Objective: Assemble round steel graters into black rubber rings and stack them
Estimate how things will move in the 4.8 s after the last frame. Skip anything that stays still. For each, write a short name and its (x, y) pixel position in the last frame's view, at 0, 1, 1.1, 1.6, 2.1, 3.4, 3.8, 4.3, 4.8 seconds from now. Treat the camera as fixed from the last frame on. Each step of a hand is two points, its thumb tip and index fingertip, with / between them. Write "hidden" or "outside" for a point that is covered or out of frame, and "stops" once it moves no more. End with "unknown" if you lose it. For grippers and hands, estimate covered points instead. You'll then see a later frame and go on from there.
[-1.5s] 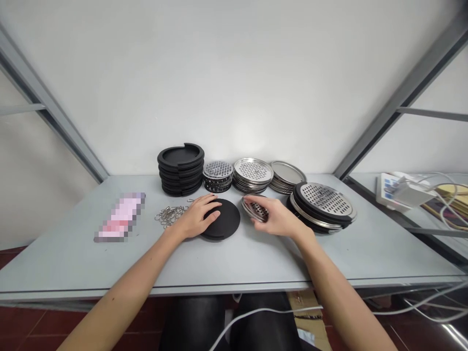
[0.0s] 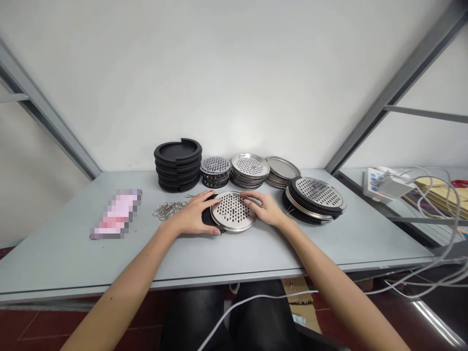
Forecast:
round perforated steel grater: (234, 211) (233, 204) (233, 204) (231, 206) (229, 207) (228, 207) (229, 207) (227, 208) (224, 206)
right hand: (246, 201)/(240, 196) (240, 227)/(234, 200) (240, 225)/(235, 199) (240, 230)/(233, 202) (240, 215)/(238, 194) (242, 222)/(239, 191) (242, 223)/(238, 191) (237, 227)/(235, 195) (241, 223)/(239, 191)

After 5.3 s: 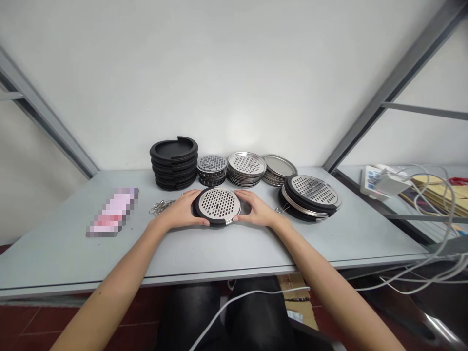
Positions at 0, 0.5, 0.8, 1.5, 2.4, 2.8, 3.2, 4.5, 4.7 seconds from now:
left hand: (210, 225)/(211, 192) (211, 227)/(211, 193) (211, 229)/(211, 194) (213, 231)/(214, 192) (213, 233)/(215, 192) (213, 234)/(216, 192) (213, 233)/(216, 194) (217, 220)/(222, 201) (215, 213)/(220, 198)

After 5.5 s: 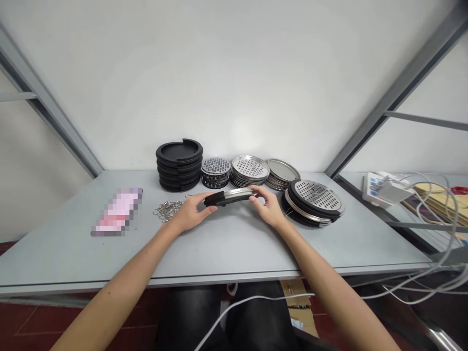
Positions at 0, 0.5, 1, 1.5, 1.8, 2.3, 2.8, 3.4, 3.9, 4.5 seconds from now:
black rubber ring base: (227, 199) (225, 199) (225, 199) (225, 204) (225, 204) (226, 205) (227, 206) (231, 196) (233, 201) (232, 217)
left hand: (216, 207)/(217, 195) (214, 207)/(218, 193) (215, 208)/(218, 194) (220, 216)/(222, 200) (220, 218)/(221, 200) (222, 221)/(221, 202) (221, 219)/(221, 201) (216, 207)/(214, 185) (216, 208)/(214, 183) (222, 246)/(229, 201)
right hand: (250, 197)/(247, 190) (248, 198)/(245, 188) (247, 199)/(244, 188) (248, 198)/(243, 186) (247, 198)/(244, 192) (248, 201)/(244, 200) (242, 211)/(237, 198) (247, 199)/(243, 193) (250, 193)/(243, 192) (243, 198)/(237, 198)

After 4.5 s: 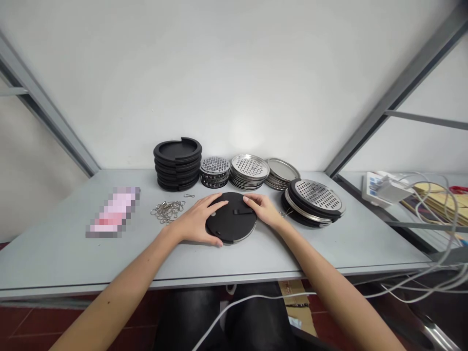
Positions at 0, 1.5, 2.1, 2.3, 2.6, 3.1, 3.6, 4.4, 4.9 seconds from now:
black rubber ring base: (231, 217) (226, 212) (228, 211) (228, 211) (227, 211) (218, 212) stops
small metal hook clip: hidden hidden hidden hidden hidden hidden (193, 204) (227, 180) (225, 188)
left hand: (221, 247)/(228, 201) (217, 231)/(216, 195) (222, 228)/(216, 198) (223, 227)/(217, 200) (212, 205)/(206, 193) (190, 200)/(195, 185) (194, 206)/(196, 200) (224, 179)/(224, 179) (225, 185)/(225, 184)
right hand: (243, 198)/(237, 198) (239, 211)/(235, 201) (240, 210)/(235, 200) (240, 210)/(236, 200) (240, 209)/(236, 200) (240, 209)/(236, 200) (239, 210)/(236, 200) (234, 181)/(226, 182) (227, 192)/(223, 188)

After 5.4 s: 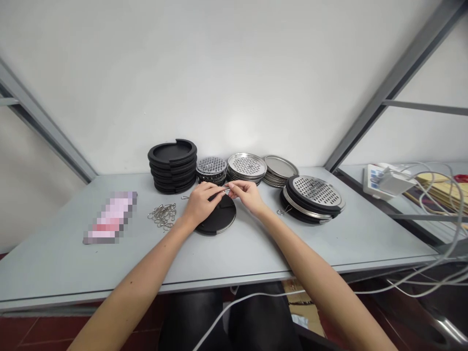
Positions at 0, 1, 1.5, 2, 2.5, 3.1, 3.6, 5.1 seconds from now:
black rubber ring base: (215, 214) (215, 214) (215, 214) (215, 214) (215, 214) (215, 214) (215, 214) (230, 219)
left hand: (223, 193)/(226, 190) (221, 188)/(223, 190) (222, 192)/(225, 188) (222, 192)/(223, 192) (223, 193)/(223, 194) (219, 191)/(220, 191) (218, 192)/(220, 192) (224, 204)/(225, 199)
right hand: (229, 184)/(226, 187) (235, 181)/(232, 182) (227, 190)/(223, 191) (224, 194)/(223, 186) (224, 195)/(224, 186) (224, 193)/(224, 188) (227, 195)/(222, 192) (234, 195)/(228, 195)

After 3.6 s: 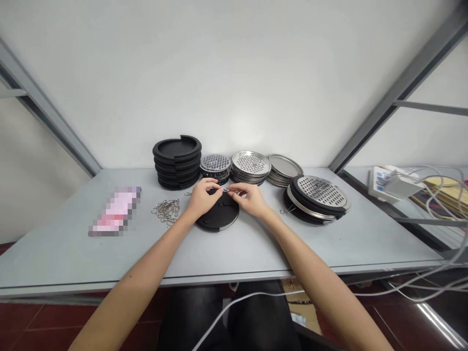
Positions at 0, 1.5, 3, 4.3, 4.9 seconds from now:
black rubber ring base: (218, 211) (233, 217) stops
left hand: (221, 190)/(223, 189) (227, 201)/(227, 196) (223, 195)/(226, 190) (231, 201)/(227, 193) (230, 200)/(228, 196)

